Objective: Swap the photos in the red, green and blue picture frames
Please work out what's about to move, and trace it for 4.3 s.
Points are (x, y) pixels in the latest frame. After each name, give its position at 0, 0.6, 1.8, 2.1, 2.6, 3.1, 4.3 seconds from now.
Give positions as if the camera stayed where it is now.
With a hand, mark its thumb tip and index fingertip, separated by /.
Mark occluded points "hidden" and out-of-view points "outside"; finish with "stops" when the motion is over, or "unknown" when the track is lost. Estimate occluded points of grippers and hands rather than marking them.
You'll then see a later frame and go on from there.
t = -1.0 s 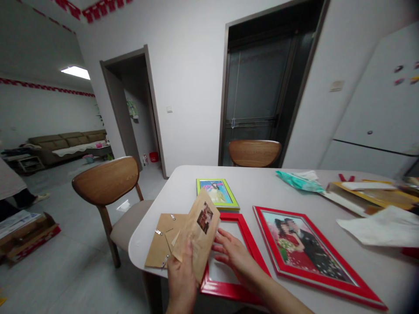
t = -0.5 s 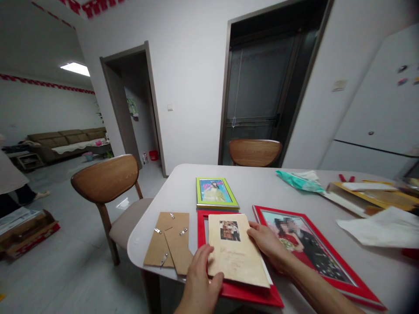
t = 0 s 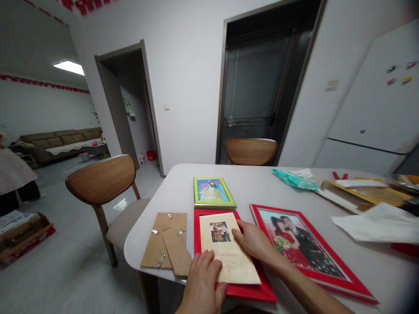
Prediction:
red picture frame: (230, 251) (230, 251) (230, 251) (230, 251) (230, 251) (222, 243) (223, 244)
brown backing board with stand: (167, 242) (166, 243) (229, 253) (223, 246) (223, 239) stops
left hand: (221, 285)/(224, 267) (179, 283)/(182, 254) (219, 295)/(221, 266) (219, 294)/(218, 262) (214, 290)/(217, 272) (209, 289)/(212, 274) (211, 290)/(210, 267)
right hand: (235, 228)/(232, 227) (218, 242)/(215, 234) (258, 289)/(245, 265) (244, 270)/(237, 255) (236, 260)/(234, 248) (235, 268)/(229, 261) (235, 241)/(231, 242)

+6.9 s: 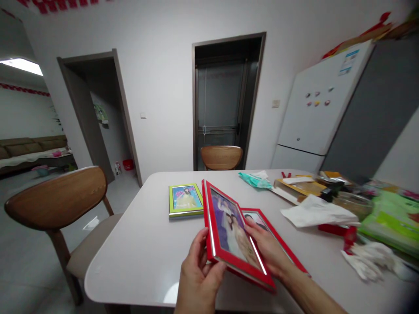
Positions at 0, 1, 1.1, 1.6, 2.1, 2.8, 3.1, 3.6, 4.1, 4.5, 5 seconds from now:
red picture frame: (234, 234) (261, 238) stops
purple photo of two people: (234, 232) (260, 236) stops
green picture frame: (186, 199) (186, 199) (187, 198) (174, 226) (177, 261) (185, 260) stops
photo of girl in yellow dress: (186, 198) (186, 198) (187, 198) (175, 225) (177, 261) hidden hidden hidden hidden hidden hidden
brown backing board with stand: hidden hidden hidden hidden (176, 256) (185, 259) (185, 258) (183, 256) (182, 256) (184, 255) (185, 257)
left hand: (225, 261)/(207, 229) (193, 249)/(187, 236) (185, 247)/(181, 237) (170, 237)/(172, 231) (187, 306)/(198, 271) (178, 313)/(178, 278) outside/(177, 292) (180, 312)/(179, 293) (179, 313)/(177, 291) (177, 309)/(174, 294) (180, 310)/(178, 293)
right hand: (242, 223)/(237, 216) (192, 218)/(189, 208) (186, 217)/(183, 210) (174, 248)/(173, 232) (197, 243)/(193, 228) (202, 250)/(198, 245) (200, 244)/(198, 248) (189, 266)/(182, 265) (180, 273)/(178, 278) (165, 252)/(167, 257) (179, 231)/(178, 231)

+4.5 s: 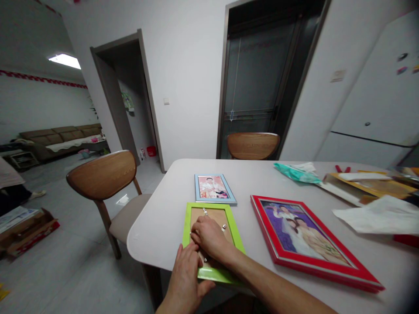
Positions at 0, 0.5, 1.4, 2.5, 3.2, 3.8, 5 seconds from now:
green picture frame: (214, 241) (215, 241) (226, 244) (218, 253) (225, 255) (226, 247) (222, 247)
photo of girl in yellow dress: hidden hidden hidden (209, 245) (223, 250) (225, 242) (219, 241)
brown backing board with stand: (213, 238) (214, 240) (224, 240) (152, 235) stops
left hand: (206, 283)/(205, 270) (210, 284)/(208, 270) (216, 275)/(212, 246) (142, 230)/(144, 222) (239, 307)/(224, 259) (247, 307)/(229, 254) (240, 294)/(223, 238)
right hand: (194, 232)/(195, 237) (206, 215)/(204, 215) (224, 239)/(219, 229) (228, 254)/(226, 257) (244, 241)/(236, 219) (243, 231)/(242, 212) (233, 231)/(225, 229)

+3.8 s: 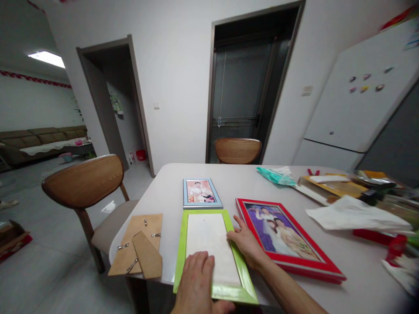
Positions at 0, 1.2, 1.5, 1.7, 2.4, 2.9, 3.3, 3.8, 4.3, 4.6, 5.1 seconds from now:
green picture frame: (211, 253) (208, 253) (207, 251) (205, 248) (210, 245) (205, 250) stops
photo of girl in yellow dress: (211, 248) (205, 247) (200, 242) (190, 227) (176, 248) (180, 241) (193, 245) (194, 238) (215, 247) (211, 245) (209, 243)
left hand: (231, 313)/(216, 260) (225, 300)/(209, 244) (215, 273)/(221, 247) (191, 253)/(194, 231) (160, 259)/(156, 261) unknown
right hand: (229, 236)/(228, 217) (219, 236)/(212, 234) (217, 233)/(211, 231) (219, 232)/(216, 228) (226, 235)/(224, 223) (198, 232)/(190, 238) (205, 226)/(196, 229) (200, 224)/(196, 225) (223, 227)/(218, 219) (217, 226)/(217, 218) (215, 227)/(215, 215)

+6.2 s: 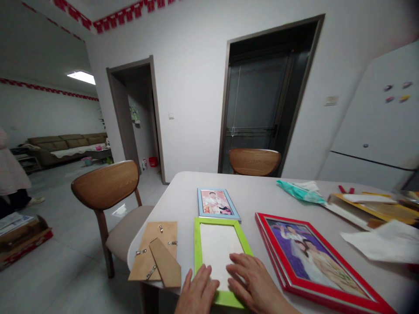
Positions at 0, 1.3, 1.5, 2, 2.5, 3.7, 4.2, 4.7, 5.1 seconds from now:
green picture frame: (224, 258) (226, 256) (223, 256) (221, 255) (223, 255) (218, 250) (215, 252) (213, 254) (220, 261)
brown backing board with stand: (156, 252) (223, 254) (221, 254) (220, 253) (221, 253) (217, 248) (220, 254) (212, 256) (219, 259)
left hand: (208, 310)/(213, 280) (221, 299)/(220, 287) (215, 303)/(216, 285) (211, 302)/(212, 279) (213, 302)/(214, 282) (213, 304)/(212, 273) unknown
right hand: (228, 279)/(224, 271) (240, 278)/(230, 264) (235, 280)/(225, 267) (233, 304)/(220, 286) (236, 250)/(231, 254) (202, 248)/(201, 251) (210, 235)/(208, 235) (206, 224)/(209, 223) (208, 224)/(214, 220)

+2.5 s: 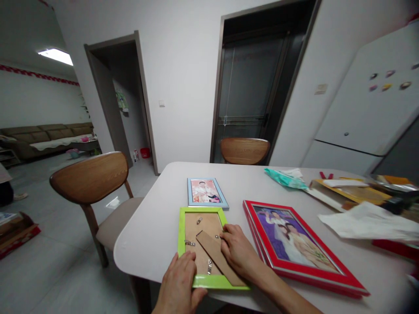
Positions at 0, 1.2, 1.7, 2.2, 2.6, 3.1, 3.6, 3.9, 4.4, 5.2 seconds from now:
green picture frame: (209, 245) (205, 241) (203, 242) (201, 244) (207, 250) (209, 249) (208, 249) (208, 250) (207, 248) (284, 222)
left hand: (200, 290)/(201, 271) (199, 291)/(199, 262) unknown
right hand: (223, 238)/(218, 242) (190, 238)/(189, 242) (199, 225)/(196, 225) (195, 214)/(199, 214) (197, 214)/(203, 210) (198, 216)/(201, 217) (199, 216)/(200, 217) (199, 214)/(201, 215) (218, 205)/(215, 208) (295, 220)/(289, 209)

